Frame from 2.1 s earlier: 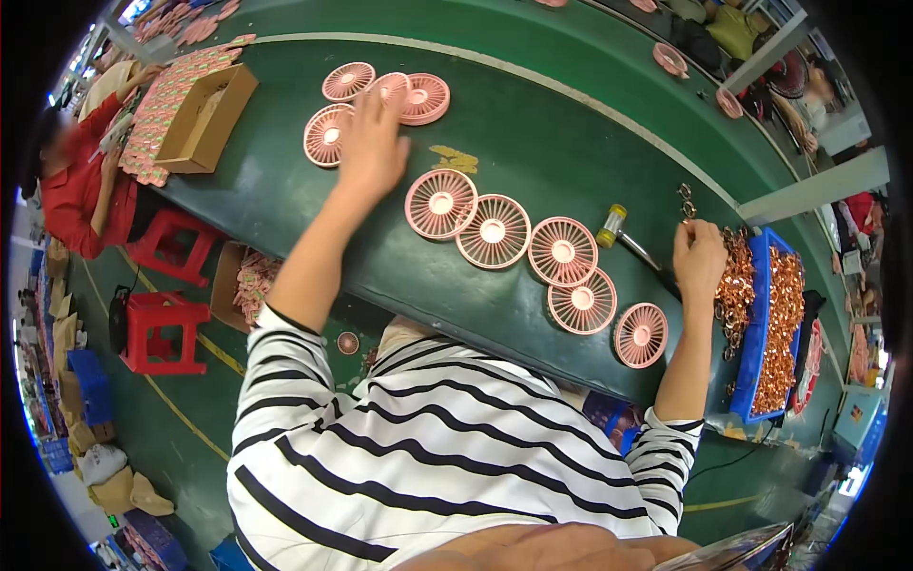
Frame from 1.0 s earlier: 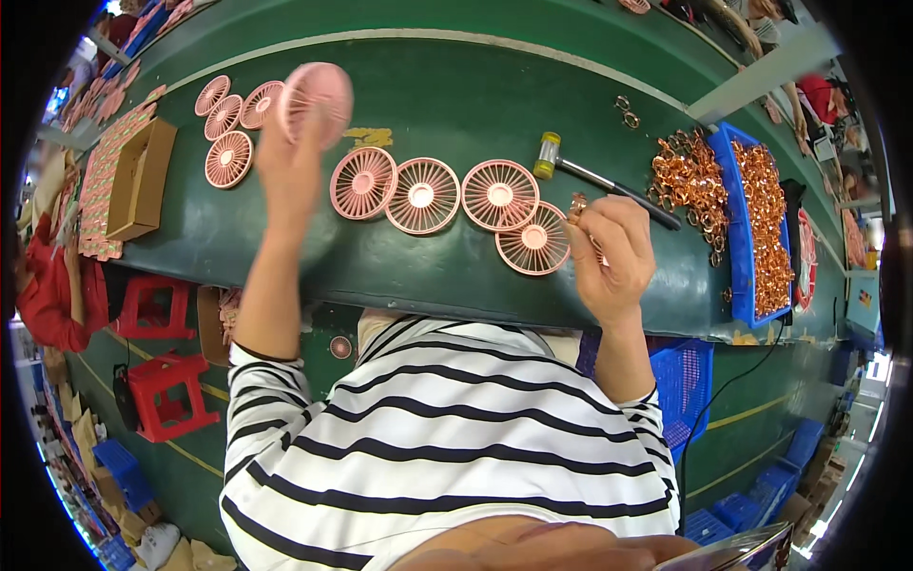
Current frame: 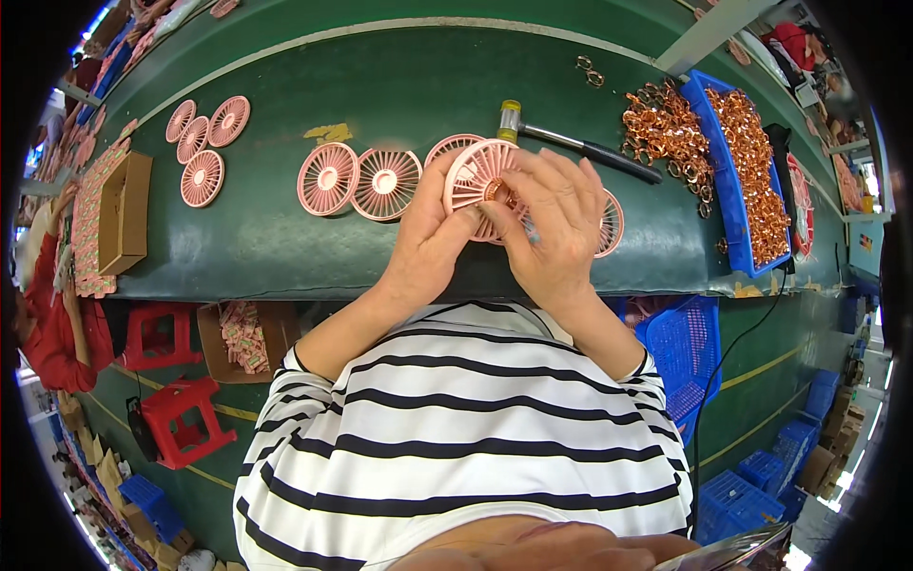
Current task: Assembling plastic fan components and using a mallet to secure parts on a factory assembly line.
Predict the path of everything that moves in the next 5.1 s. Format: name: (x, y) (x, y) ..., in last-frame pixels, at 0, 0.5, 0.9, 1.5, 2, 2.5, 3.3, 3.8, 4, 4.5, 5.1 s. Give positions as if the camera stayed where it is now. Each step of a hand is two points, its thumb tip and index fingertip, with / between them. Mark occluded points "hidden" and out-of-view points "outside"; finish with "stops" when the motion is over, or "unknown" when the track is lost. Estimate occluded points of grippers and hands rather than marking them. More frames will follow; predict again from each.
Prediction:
pink fan grille: (488, 188) (482, 200) (480, 186) (487, 253) (268, 169) (279, 180) stops
pink fan grille: (181, 120) (181, 120) (181, 120) (181, 120) (181, 120) (181, 128) (180, 137) (322, 193) (432, 231) (525, 249) (545, 255)
copper-coloured ring: hidden hidden hidden hidden hidden hidden hidden (657, 177) (649, 214) (640, 210) (580, 270)
left hand: (474, 205)/(478, 154) (466, 209)/(479, 172) (469, 206)/(462, 160) (476, 258)/(488, 200) (282, 172)/(274, 147) (216, 105)/(196, 97) (187, 118)/(173, 117) (309, 195)/(291, 181) (420, 231)/(406, 212) (527, 259)/(508, 234) (525, 241)/(531, 221)
right hand: (492, 204)/(507, 178) (489, 212)/(494, 187) (485, 209)/(495, 201) (483, 270)/(476, 231) (572, 64)/(585, 52) (598, 78)/(599, 73) (604, 109)/(616, 103) (659, 175)/(656, 163) (653, 213)/(649, 204) (637, 219)/(646, 215) (568, 283)/(583, 282)

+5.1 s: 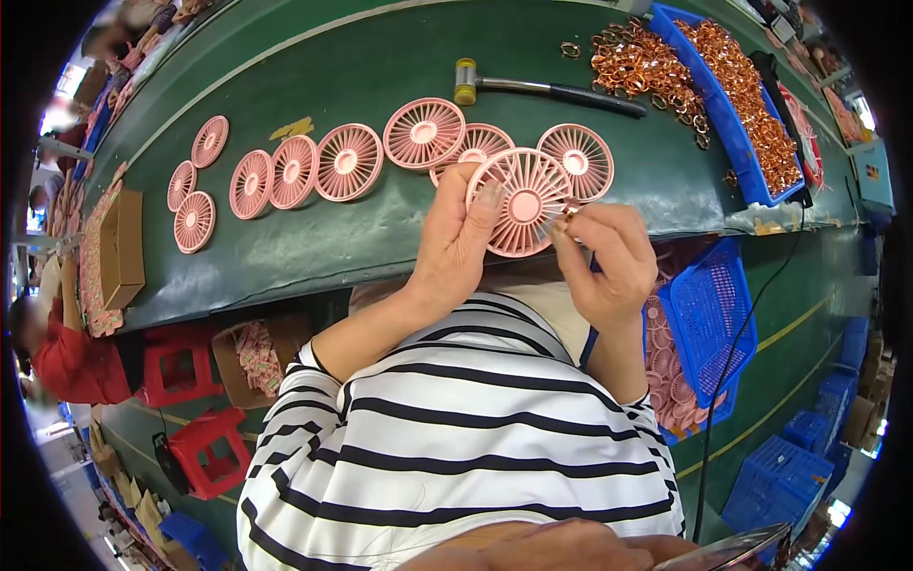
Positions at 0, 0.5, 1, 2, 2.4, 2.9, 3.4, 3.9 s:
pink fan grille: (521, 203) (497, 207) (486, 266) (418, 141) (308, 111) (304, 102) stops
pink fan grille: (194, 221) (194, 221) (194, 221) (194, 221) (194, 221) (195, 214) (193, 225) (335, 161)
copper-coloured ring: (565, 211) (510, 209) (483, 187) (428, 145) hidden hidden hidden hidden
copper-coloured ring: hidden hidden hidden hidden hidden hidden (562, 52) (472, 109)
left hand: (492, 189)/(499, 169) (487, 212)/(481, 173) (504, 274)/(502, 213) (414, 153)/(393, 110) (327, 103)/(326, 89) (212, 202)/(179, 194) (196, 226)/(172, 217) (306, 168)/(316, 157)
right hand: (556, 230)/(570, 223) (506, 228)/(519, 205) (522, 265)/(503, 233) (429, 143)/(441, 127) (607, 75)/(620, 83) (544, 49)/(558, 61) (563, 49)/(571, 51) (472, 133)/(476, 115)

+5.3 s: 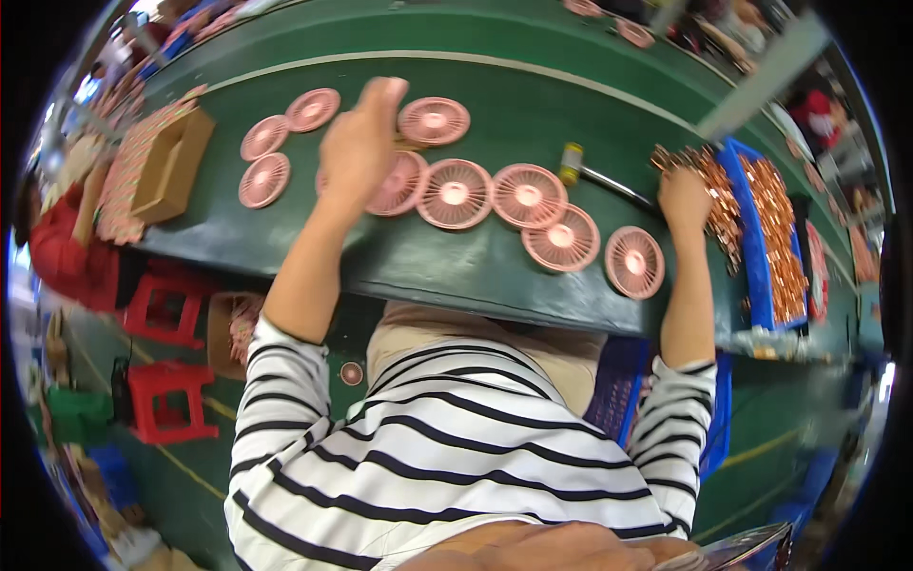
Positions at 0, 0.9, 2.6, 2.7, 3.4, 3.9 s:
pink fan grille: (264, 180) (275, 189) (538, 284) (541, 283) (598, 287) (552, 300)
left hand: (394, 98)/(389, 91) (279, 165)/(257, 171) (534, 279)/(544, 241) (541, 282)/(550, 239) (569, 313)/(568, 269) (521, 319)/(523, 296)
right hand: (665, 170)/(674, 182) (580, 208)/(591, 198) (532, 301)/(535, 274) (548, 298)/(546, 274) (599, 301)/(611, 267) (544, 309)/(570, 279)

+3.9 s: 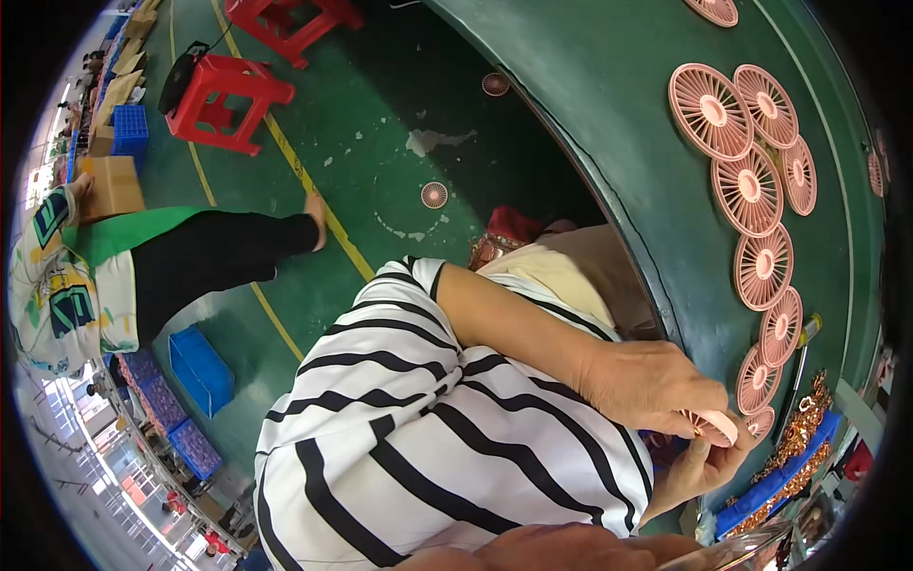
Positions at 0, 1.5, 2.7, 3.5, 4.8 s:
pink fan grille: (708, 425) (825, 280) stops
pink fan grille: hidden outside (820, 400) (758, 424) (825, 318)
copper-coloured ring: hidden (828, 403) hidden (740, 419) hidden
left hand: (698, 444)/(716, 421) outside (779, 382)/(808, 347) (733, 419)/(773, 378) (780, 50)/(775, 7)
right hand: (707, 443)/(729, 421) (821, 405)/(822, 405) (793, 372)/(803, 374) (737, 418)/(783, 388) (800, 390)/(794, 401)

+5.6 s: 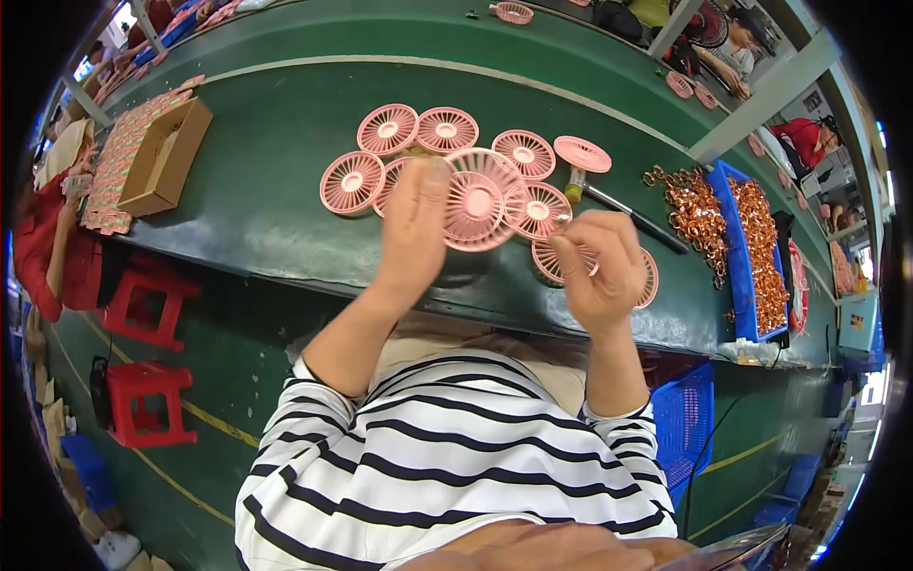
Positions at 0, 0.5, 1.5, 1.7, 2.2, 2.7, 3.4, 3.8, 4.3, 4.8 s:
pink fan grille: (475, 198) (515, 221) (525, 277) (528, 271) (286, 163) (293, 166) stops
pink fan grille: (538, 210) (538, 210) (538, 210) (538, 210) (538, 210) (548, 213) (574, 212) stops
pink fan grille: (638, 278) (638, 278) (638, 278) (638, 278) (638, 278) (638, 278) (638, 278) (632, 276) (672, 248) (672, 248)
yellow-headed mallet with black grip: (628, 213) (628, 213) (628, 213) (628, 213) (617, 203) (681, 270) (663, 324) (693, 323) (658, 312) (665, 314)
copper-coloured ring: (561, 228) (521, 228) hidden hidden hidden hidden hidden hidden hidden hidden
left hand: (433, 165)/(447, 180) (501, 235)/(488, 232) (528, 294)/(541, 261) (509, 284)/(523, 256) (318, 170)/(311, 151) (559, 216)/(570, 183) (607, 269)/(622, 217) (624, 309)/(660, 238) (603, 298)/(651, 213) (547, 288)/(590, 216)
right hand: (549, 240)/(568, 233) (514, 238)/(526, 241) (535, 289)/(537, 240) (542, 280)/(547, 232) (639, 220)/(643, 208) (695, 309)/(682, 314) (667, 366)/(659, 365) (675, 370)/(685, 349) (665, 356)/(672, 331) (667, 364)/(671, 343)

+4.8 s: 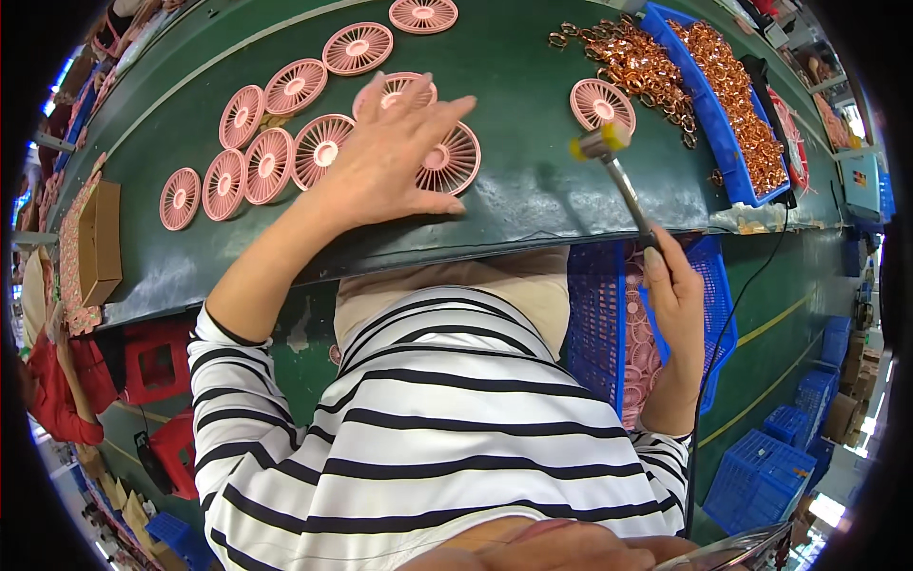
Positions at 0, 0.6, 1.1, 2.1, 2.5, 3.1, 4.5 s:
pink fan grille: (268, 166) (268, 166) (268, 166) (268, 166) (268, 166) (268, 166) (301, 167)
pink fan grille: (325, 153) (325, 153) (325, 153) (325, 153) (325, 153) (389, 171) (443, 144)
pink fan grille: (395, 101) (395, 101) (395, 101) (465, 139) (489, 75) stops
pink fan grille: (439, 157) (490, 169) (496, 169) (550, 123) stops
yellow-headed mallet with black grip: (628, 193) (624, 172) (562, 176) (533, 180) (525, 176) (510, 180) (464, 189)
left hand: (458, 205)/(474, 105) (507, 210)/(506, 120) (513, 209)/(479, 93) (491, 185)/(452, 86) (468, 197)/(428, 81) (411, 212)/(389, 131) (338, 194)/(308, 149)
right hand: (646, 255)/(646, 228) (645, 250)/(645, 210) (594, 237)/(590, 198) (580, 227)/(578, 185) (565, 222)/(559, 185) (545, 220)/(541, 187) (519, 216)/(509, 191)

